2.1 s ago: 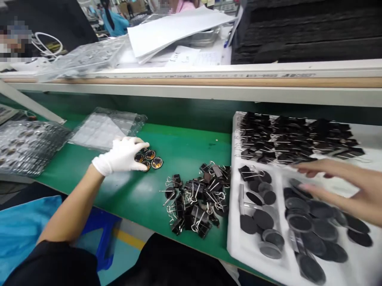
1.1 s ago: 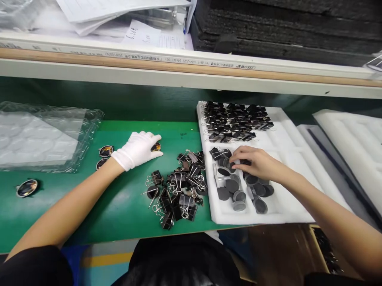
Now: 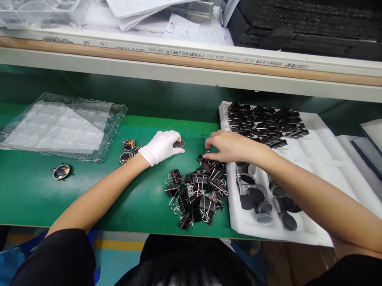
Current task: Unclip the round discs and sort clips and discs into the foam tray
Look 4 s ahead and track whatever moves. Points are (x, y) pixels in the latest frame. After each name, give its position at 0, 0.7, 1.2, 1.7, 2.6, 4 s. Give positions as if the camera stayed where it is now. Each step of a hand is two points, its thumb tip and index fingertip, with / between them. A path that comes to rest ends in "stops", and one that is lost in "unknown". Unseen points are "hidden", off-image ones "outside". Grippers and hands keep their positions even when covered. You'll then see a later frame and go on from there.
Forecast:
round watch case with orange inside: (179, 145) (178, 143) (185, 142) (188, 140) (183, 142) (187, 137)
dark grey round disc: (179, 144) (178, 141) (185, 140) (188, 138) (183, 142) (187, 135)
black binder clip: (206, 158) (196, 136) (193, 139) (193, 137) (184, 132) (182, 135)
black binder clip: hidden hidden hidden hidden (216, 155) (193, 138)
left hand: (182, 151)/(177, 144) (182, 146)/(177, 138) (187, 146)/(183, 135) (192, 144)/(184, 135) (179, 152)/(193, 135) (184, 142)/(183, 134)
right hand: (204, 154)/(205, 151) (190, 108)/(192, 112) (188, 114)/(190, 111) (191, 114)/(193, 111) (216, 152)/(223, 156) (195, 115)/(197, 114)

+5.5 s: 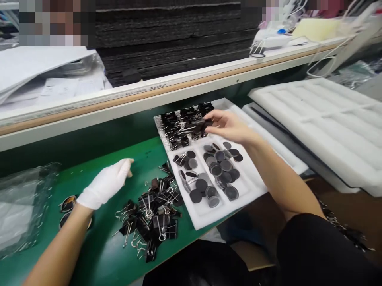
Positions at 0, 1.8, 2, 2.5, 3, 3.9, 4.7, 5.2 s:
round watch case with orange inside: hidden hidden (127, 181) (129, 177) (132, 177) (127, 179) (131, 176) (135, 171)
dark grey round disc: hidden (187, 160) (142, 168) (130, 174) (131, 176) (126, 178) (130, 175) (134, 170)
black binder clip: hidden hidden hidden hidden (148, 202) (137, 159) (141, 165) (143, 164)
left hand: (129, 162)/(133, 167) (134, 205)/(125, 197) (137, 187)/(129, 168) (132, 182)/(127, 169) (137, 180)/(130, 174) (131, 184)/(124, 176) (136, 176)/(125, 176) (142, 172)/(128, 171)
right hand: (203, 132)/(201, 124) (192, 160)/(186, 158) (138, 172)/(142, 170) (130, 174)/(130, 172) (154, 221)/(145, 206) (135, 169)/(129, 161) (118, 148)/(124, 148) (128, 144)/(130, 144)

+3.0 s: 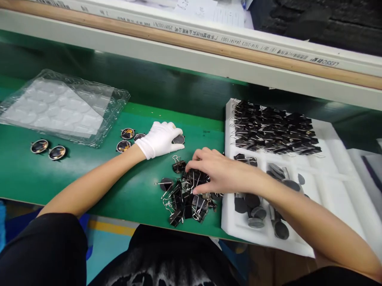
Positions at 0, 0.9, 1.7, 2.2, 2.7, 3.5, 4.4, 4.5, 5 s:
round watch case with orange inside: (178, 141) (174, 140) (179, 139) (184, 137) (185, 137) (183, 140) (186, 134) (186, 134) (190, 133)
dark grey round disc: (178, 139) (174, 138) (179, 138) (184, 135) (185, 135) (184, 139) (186, 133) (186, 132) (190, 132)
black binder clip: (194, 175) (193, 128) (189, 135) (190, 135) (189, 134) (176, 137) (178, 131) (178, 130) (182, 129)
black binder clip: hidden hidden hidden hidden hidden (205, 150) (196, 136) stops
left hand: (183, 146)/(177, 136) (177, 146)/(172, 135) (184, 143)/(172, 136) (190, 142)/(176, 133) (192, 140)/(178, 133) (177, 145)/(173, 130) (182, 139)/(177, 128) (182, 139)/(178, 127) (185, 137)/(185, 125)
right hand: (194, 194)/(189, 175) (186, 136)/(184, 124) (182, 106)/(182, 109) (191, 107)/(189, 108) (190, 108)/(189, 109) (206, 142)/(208, 145) (201, 109)/(204, 108) (202, 109)/(204, 108) (206, 109)/(204, 111)

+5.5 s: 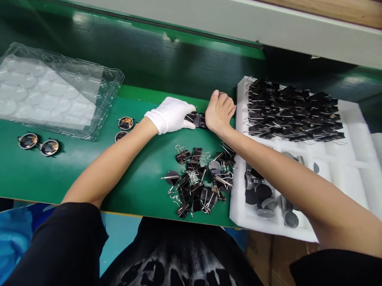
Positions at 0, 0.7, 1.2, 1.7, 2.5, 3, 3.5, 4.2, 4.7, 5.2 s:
round watch case with orange inside: (198, 121) (206, 121) (253, 150) (342, 139) hidden hidden hidden hidden hidden hidden
round watch case with orange inside: (121, 137) (121, 137) (121, 137) (121, 137) (121, 139) (121, 140) (166, 148) (187, 125) stops
dark grey round disc: (198, 119) (207, 118) (255, 148) (345, 137) hidden hidden hidden hidden hidden hidden
dark grey round disc: hidden hidden hidden hidden hidden hidden (258, 149) (187, 123) stops
black binder clip: (190, 117) (195, 119) (243, 146) (331, 135) hidden hidden hidden hidden hidden hidden
black binder clip: (204, 122) (218, 118) (266, 152) (359, 140) hidden hidden hidden hidden hidden hidden
black binder clip: hidden hidden hidden hidden hidden hidden hidden hidden (224, 140) (205, 122)
left hand: (193, 126)/(189, 115) (209, 95)/(188, 129) (249, 154)/(218, 151) (199, 122)/(188, 119) (188, 128)/(183, 121) (127, 147)/(114, 129) (167, 151)/(165, 132) (191, 132)/(186, 111) (193, 128)/(185, 119) (190, 130)/(185, 119)
right hand: (216, 92)/(211, 96) (216, 128)/(215, 113) (269, 158)/(254, 151) (357, 139)/(355, 134) (335, 164)/(335, 155) unknown

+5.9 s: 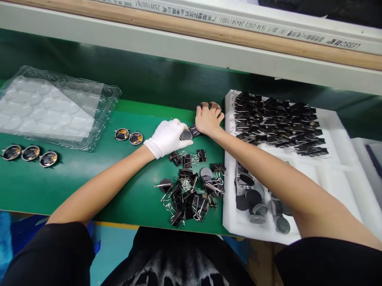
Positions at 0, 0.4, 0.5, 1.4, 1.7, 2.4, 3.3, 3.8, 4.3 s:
round watch case with orange inside: (186, 136) (188, 134) (188, 133) (184, 135) (183, 133) (187, 131) (192, 133) (196, 126) (228, 151)
dark grey round disc: (186, 134) (188, 132) (188, 132) (184, 135) (183, 132) (187, 131) (192, 131) (197, 125) (229, 149)
black binder clip: (195, 131) (195, 130) (195, 130) (177, 132) (176, 130) (180, 128) (186, 130) (189, 125) (221, 149)
black binder clip: (202, 156) (202, 156) (202, 156) (202, 157) (203, 131) (196, 136) (198, 135) (206, 126) (240, 152)
left hand: (190, 142)/(184, 130) (193, 139)/(185, 129) (194, 138)/(186, 129) (179, 136)/(186, 128) (181, 140)/(182, 122) (182, 135)/(184, 123) (189, 137)/(195, 125) (196, 108)/(185, 132) (239, 139)/(215, 154)
right hand: (199, 107)/(200, 105) (200, 107)/(201, 106) (201, 106)/(201, 106) (204, 155)/(202, 156) (206, 131)/(210, 139) (204, 104)/(204, 106) (208, 108)/(205, 112) (199, 131)/(201, 120) (248, 160)/(242, 150)

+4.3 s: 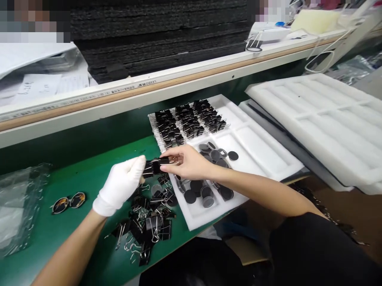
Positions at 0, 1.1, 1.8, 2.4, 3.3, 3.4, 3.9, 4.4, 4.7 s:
round watch case with orange inside: (156, 167) (222, 95) (217, 105) stops
round watch case with orange inside: (78, 200) (78, 200) (78, 200) (78, 200) (131, 171) (131, 171) (134, 170) (134, 167) (131, 169)
dark grey round disc: (156, 165) (222, 94) (217, 105) stops
dark grey round disc: hidden hidden hidden (220, 157) (130, 168) (130, 169) (134, 168) (133, 166) (131, 168)
black binder clip: (149, 169) (218, 96) (214, 107) stops
black binder clip: (164, 163) (225, 93) (220, 104) stops
black binder clip: (139, 192) (139, 192) (139, 192) (139, 192) (139, 192) (139, 192) (139, 192) (147, 165) (140, 166)
left hand: (147, 158)/(144, 176) (117, 166)/(119, 165) (117, 170)/(122, 168) (75, 209)/(76, 195) (134, 177)/(128, 157) (135, 176)/(129, 156) (138, 174)/(133, 157) (139, 172)/(134, 161) (136, 173)/(129, 165)
right hand: (161, 169)/(157, 163) (228, 95)/(226, 89) unknown

